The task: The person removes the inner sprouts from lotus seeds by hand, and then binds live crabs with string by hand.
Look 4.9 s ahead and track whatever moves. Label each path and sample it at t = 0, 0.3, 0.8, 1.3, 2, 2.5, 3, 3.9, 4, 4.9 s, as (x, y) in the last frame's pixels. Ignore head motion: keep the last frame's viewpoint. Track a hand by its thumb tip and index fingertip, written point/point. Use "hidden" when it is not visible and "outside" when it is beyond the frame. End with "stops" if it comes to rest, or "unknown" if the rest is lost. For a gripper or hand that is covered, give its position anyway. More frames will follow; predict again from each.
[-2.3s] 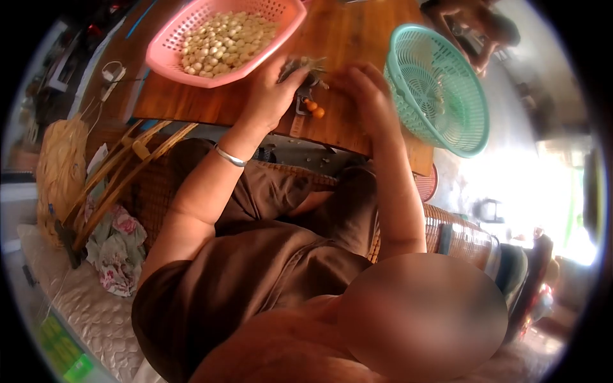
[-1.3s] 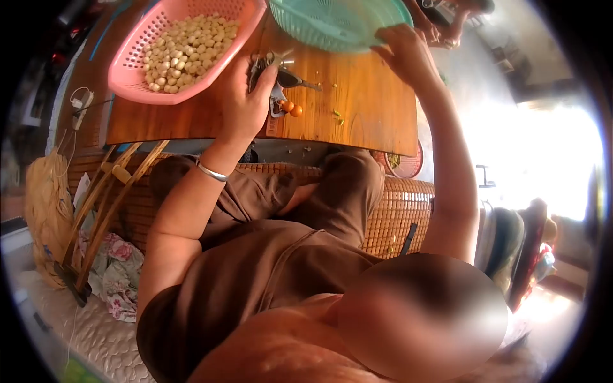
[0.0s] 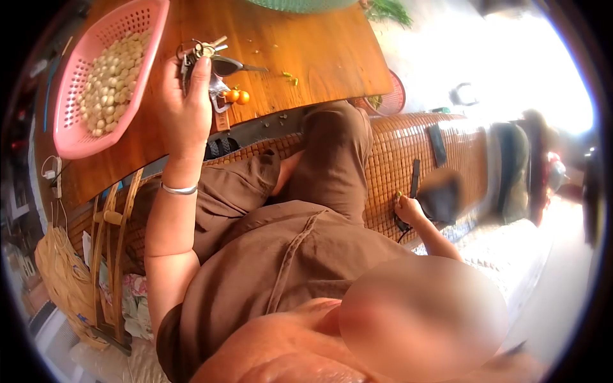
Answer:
bunch of keys with orange gourd charm: (216, 73) (213, 74) (211, 71) (210, 71) (209, 72) (202, 68) (206, 59) (213, 54) (216, 52) (255, 38)
green plastic colander basket: (302, 4) (302, 4) outside outside outside outside stops
left hand: (205, 59)/(207, 54) (204, 57)/(205, 54) (203, 59)/(200, 55) (202, 62)/(200, 58) (195, 61)/(197, 55) (183, 61)/(189, 54) (186, 64)/(184, 44) (184, 64)/(190, 49) (185, 65)/(192, 48) (221, 71)/(225, 55)
right hand: (399, 204)/(402, 203) (407, 89)/(404, 83) (373, 0)/outside outside outside outside/(248, 7) (231, 37)/(226, 33) outside outside outside

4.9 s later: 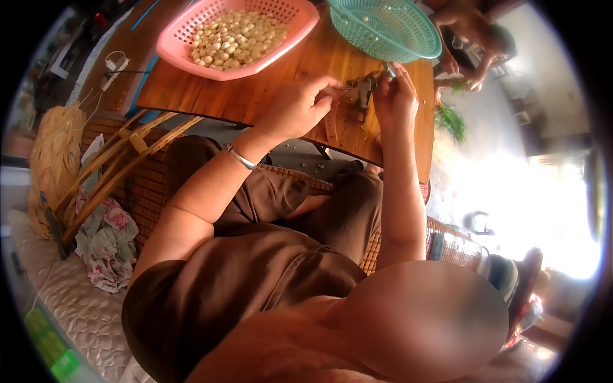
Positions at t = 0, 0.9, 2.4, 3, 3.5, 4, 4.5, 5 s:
bunch of keys with orange gourd charm: (362, 89) (349, 92) (340, 88) (365, 80) (355, 87) (348, 76) stops
left hand: (329, 95)/(337, 86) (349, 108)/(349, 78) (328, 89)/(325, 73) (333, 90)/(334, 80) (342, 102)/(341, 90) (318, 78)/(320, 71) (306, 69)/(311, 65) (301, 67)/(310, 62)
right hand: (400, 69)/(393, 63) (390, 70)/(382, 64) (350, 86)/(345, 69) (382, 78)/(373, 58) (381, 74)/(365, 61) (393, 70)/(379, 58) (392, 68)/(381, 60) (398, 68)/(383, 57)

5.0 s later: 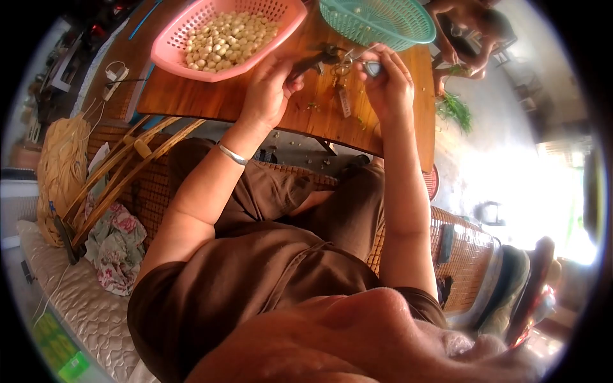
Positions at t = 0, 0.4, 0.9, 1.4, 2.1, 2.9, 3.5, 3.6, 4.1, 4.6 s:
bunch of keys with orange gourd charm: (337, 64) (332, 67) (328, 89) (331, 83) (351, 79) (345, 80) (343, 79) (345, 80) (344, 78) (338, 76)
left hand: (290, 62)/(299, 56) (289, 61)/(297, 56) (295, 62)/(303, 62) (295, 65)/(307, 64) (324, 94)/(330, 80) (307, 68)/(321, 71) (293, 59)/(311, 60) (292, 60)/(311, 61) (303, 65)/(321, 64) (315, 72)/(320, 62)
right hand: (390, 54)/(374, 45) (391, 54)/(365, 49) (345, 70)/(338, 68) (347, 73)/(344, 53) (367, 63)/(368, 47) (376, 57)/(367, 54) (371, 56)/(361, 52) (371, 57)/(361, 51) (376, 57)/(365, 50) (368, 65)/(362, 48)

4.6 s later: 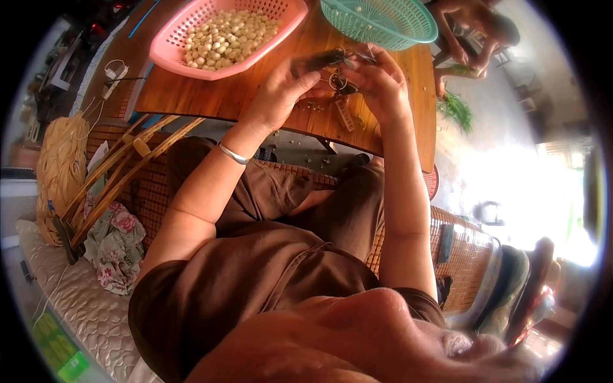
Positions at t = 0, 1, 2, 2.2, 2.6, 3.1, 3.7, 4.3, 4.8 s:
bunch of keys with orange gourd charm: (339, 75) (336, 80) (327, 72) (326, 71) (329, 74) (328, 72) (323, 74) (341, 77) (340, 76)
left hand: (315, 71)/(320, 61) (314, 70)/(319, 60) (314, 70)/(319, 55) (312, 70)/(319, 55) (309, 67)/(318, 55) (304, 65)/(317, 55) (306, 67)/(316, 61) (314, 76)/(326, 63) (307, 72)/(321, 59)
right hand: (369, 64)/(363, 47) (378, 59)/(368, 49) (380, 57)/(369, 49) (379, 57)/(372, 50) (374, 56)/(368, 52) (359, 61)/(354, 52) (345, 71)/(340, 62) (367, 59)/(361, 59) (366, 58)/(361, 61)

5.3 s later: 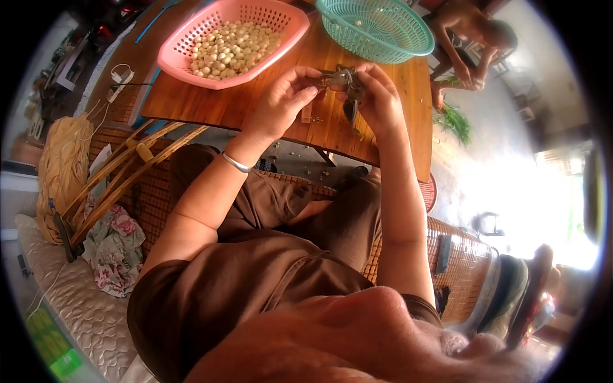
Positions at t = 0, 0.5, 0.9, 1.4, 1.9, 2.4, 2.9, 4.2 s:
bunch of keys with orange gourd charm: (340, 85) (335, 85) (331, 86) (326, 90) (320, 91) (325, 95) (326, 99) (330, 82)
left hand: (315, 88)/(321, 79) (325, 95)/(322, 92) (315, 86)/(314, 88) (312, 83)/(310, 83) (305, 81)/(304, 82) (305, 81)/(305, 80) (303, 80)/(302, 84) (335, 23)/(333, 42)
right hand: (365, 74)/(358, 71) (359, 76)/(355, 72) (357, 76)/(353, 71) (357, 75)/(351, 73) (338, 89)/(336, 78) (343, 83)/(340, 77) (344, 78)/(338, 77) (353, 74)/(343, 75)

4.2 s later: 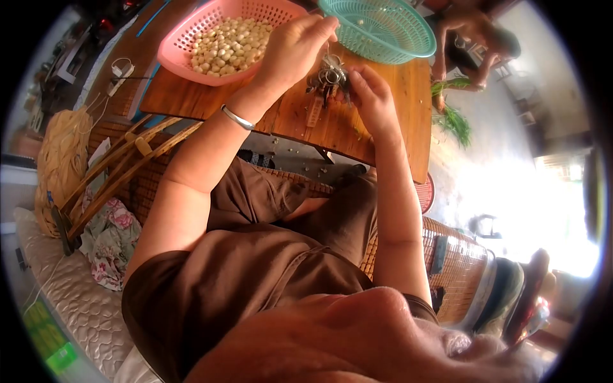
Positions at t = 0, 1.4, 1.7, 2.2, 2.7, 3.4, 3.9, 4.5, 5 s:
bunch of keys with orange gourd charm: (329, 80) (334, 87) (338, 87) (349, 88) (356, 86) (354, 83) (344, 80) (329, 87) (332, 86)
left hand: (335, 22)/(333, 41) (347, 27)/(339, 42) (338, 26)/(339, 43) (341, 34)/(353, 40) (342, 35)/(350, 39) (340, 32)/(346, 38) (330, 27)/(340, 33) (327, 29)/(341, 35) (325, 26)/(341, 30)
right hand: (352, 73)/(342, 74) (342, 78)/(338, 72) (343, 75)/(341, 70) (357, 72)/(350, 63) (369, 65)/(350, 68) (371, 68)/(354, 68) (367, 72)/(357, 63) (377, 68)/(370, 61) (356, 75)/(351, 73)

